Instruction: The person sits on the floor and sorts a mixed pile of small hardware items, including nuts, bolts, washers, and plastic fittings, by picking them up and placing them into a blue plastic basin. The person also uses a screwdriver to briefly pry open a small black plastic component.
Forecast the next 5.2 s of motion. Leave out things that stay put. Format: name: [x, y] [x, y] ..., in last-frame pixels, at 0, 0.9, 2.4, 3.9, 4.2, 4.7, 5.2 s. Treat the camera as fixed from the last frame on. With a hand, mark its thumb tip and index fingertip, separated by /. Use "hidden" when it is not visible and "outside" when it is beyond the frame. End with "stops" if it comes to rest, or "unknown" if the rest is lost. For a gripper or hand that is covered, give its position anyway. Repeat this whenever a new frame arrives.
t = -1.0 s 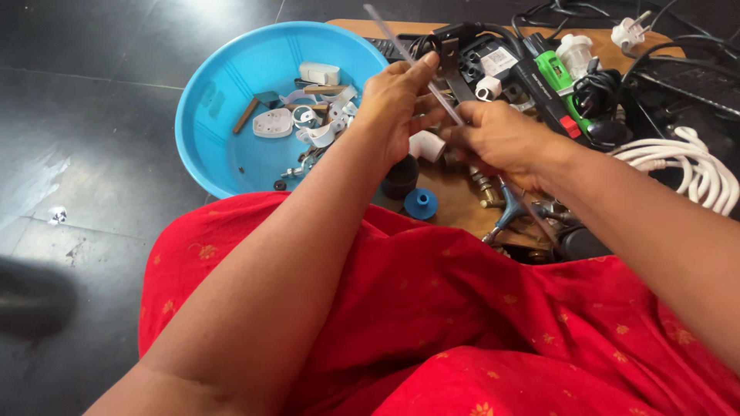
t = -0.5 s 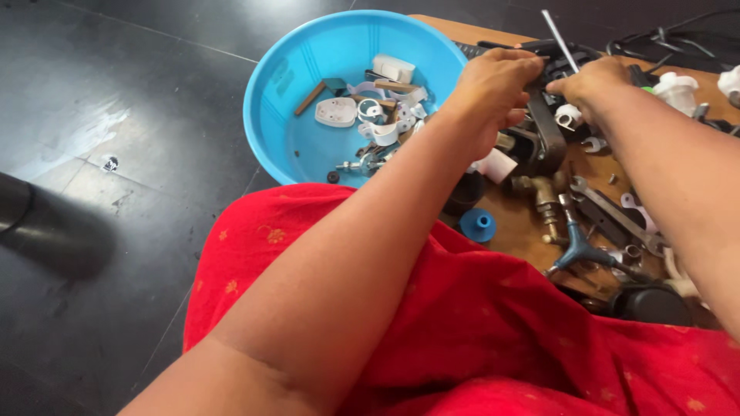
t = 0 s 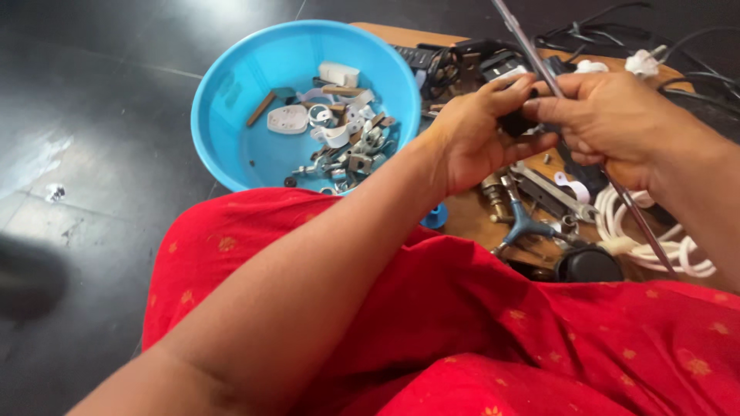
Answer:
long metal screwdriver: [577, 124] [631, 101] [664, 131] [619, 139] [641, 124] [641, 121] [631, 127]
small black plastic component: [519, 116] [451, 56] [468, 84] [462, 82] [438, 85] [441, 69] [459, 70]
left hand: [517, 75]/[533, 75] [442, 12]/[468, 16] [483, 47]/[487, 53] [462, 48]/[470, 56] [421, 52]/[445, 66] [426, 44]/[457, 36] [441, 45]/[471, 36]
right hand: [543, 104]/[534, 107] [615, 98]/[596, 66] [570, 111]/[596, 108] [582, 115]/[580, 124] [615, 104]/[600, 94] [610, 109]/[594, 89] [586, 125]/[581, 105]

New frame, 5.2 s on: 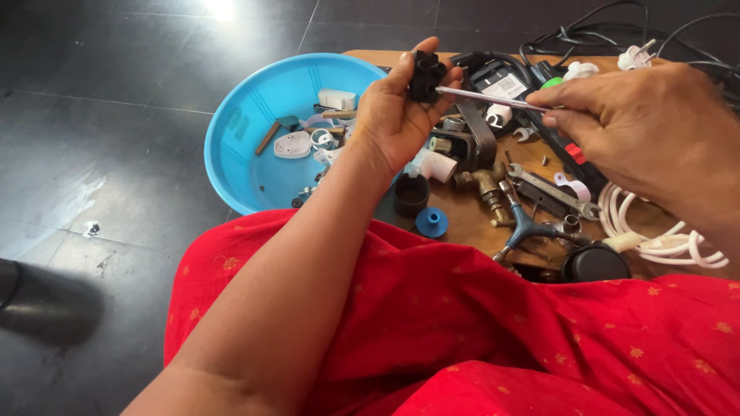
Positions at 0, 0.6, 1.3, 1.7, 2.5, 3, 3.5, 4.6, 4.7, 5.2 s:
long metal screwdriver: [590, 117] [582, 159] [611, 138] [613, 147] [632, 143] [618, 156] [614, 160] [637, 138] [633, 142] [636, 159]
small black plastic component: [425, 76] [451, 86] [441, 111] [435, 121] [410, 128] [407, 124] [406, 123] [420, 124] [415, 118] [427, 128]
left hand: [403, 54]/[432, 42] [454, 65]/[457, 45] [448, 80]/[456, 79] [436, 89]/[445, 90] [405, 107]/[411, 112] [400, 101]/[406, 105] [400, 101]/[407, 103] [417, 102]/[428, 100] [413, 99]/[425, 97] [427, 107]/[437, 106]
right hand: [545, 119]/[540, 100] [525, 130]/[528, 148] [531, 131]/[547, 121] [531, 144]/[544, 118] [530, 139]/[553, 136] [510, 150]/[539, 143] [514, 147]/[534, 141] [537, 137]/[532, 115] [536, 136]/[547, 117] [532, 143]/[545, 138]

